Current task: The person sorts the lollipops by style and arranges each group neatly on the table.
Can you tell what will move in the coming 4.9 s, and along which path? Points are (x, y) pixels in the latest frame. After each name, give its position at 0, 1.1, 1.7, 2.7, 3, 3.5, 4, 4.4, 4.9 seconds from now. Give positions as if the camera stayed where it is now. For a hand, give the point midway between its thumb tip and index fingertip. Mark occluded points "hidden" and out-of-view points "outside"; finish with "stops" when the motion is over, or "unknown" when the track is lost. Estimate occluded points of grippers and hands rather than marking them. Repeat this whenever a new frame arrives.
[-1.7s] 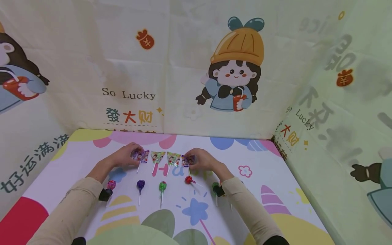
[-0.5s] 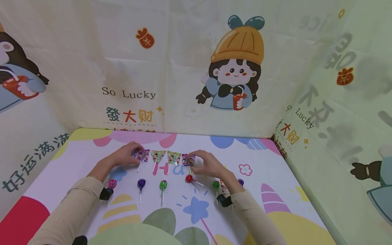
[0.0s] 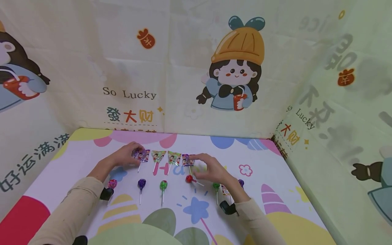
right hand: (191, 167) (199, 178) (204, 179) (216, 183) (221, 184) (225, 186) (228, 188) stops

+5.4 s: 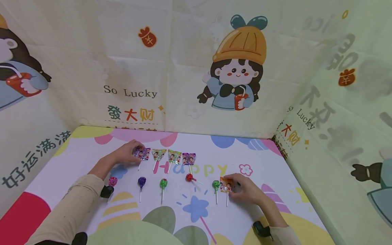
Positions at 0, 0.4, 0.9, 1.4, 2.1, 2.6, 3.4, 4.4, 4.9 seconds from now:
flat lollipop in orange wrapper: (226, 185) (226, 184) (226, 184) (225, 183) (226, 181) (227, 180) (227, 179) stops
right hand: (227, 188) (228, 186) (227, 186) (226, 185) (226, 184) (226, 183) (225, 183) (226, 182) (227, 179)

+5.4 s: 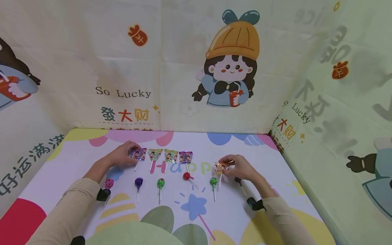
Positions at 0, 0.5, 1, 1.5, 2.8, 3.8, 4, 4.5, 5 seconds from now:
flat lollipop in orange wrapper: (221, 168) (215, 164) (210, 162) (206, 160) (201, 158) stops
right hand: (222, 169) (215, 165) (209, 162) (206, 160) (201, 159) (201, 159) (202, 159) stops

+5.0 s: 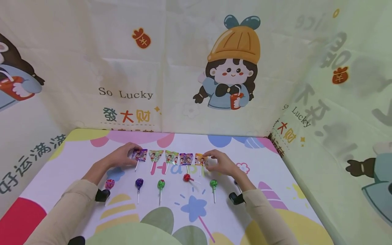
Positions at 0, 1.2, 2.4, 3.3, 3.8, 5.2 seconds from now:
left hand: (138, 157) (127, 161) (114, 175) (105, 181) (106, 185) (108, 187)
right hand: (204, 163) (200, 169) (183, 175) (162, 181) (149, 185) (134, 187)

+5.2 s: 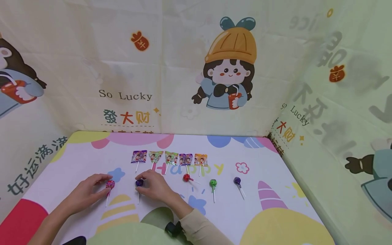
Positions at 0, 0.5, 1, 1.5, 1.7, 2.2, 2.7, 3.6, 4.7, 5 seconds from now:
round pink lollipop: (110, 184) (111, 184) (109, 185) (118, 182) (124, 179) (131, 178) stops
left hand: (109, 187) (109, 188) (109, 189) (118, 186) (124, 183) (130, 181) stops
right hand: (133, 186) (134, 186) (135, 186) (136, 186) (137, 186) (137, 187) (138, 186) (137, 181) stops

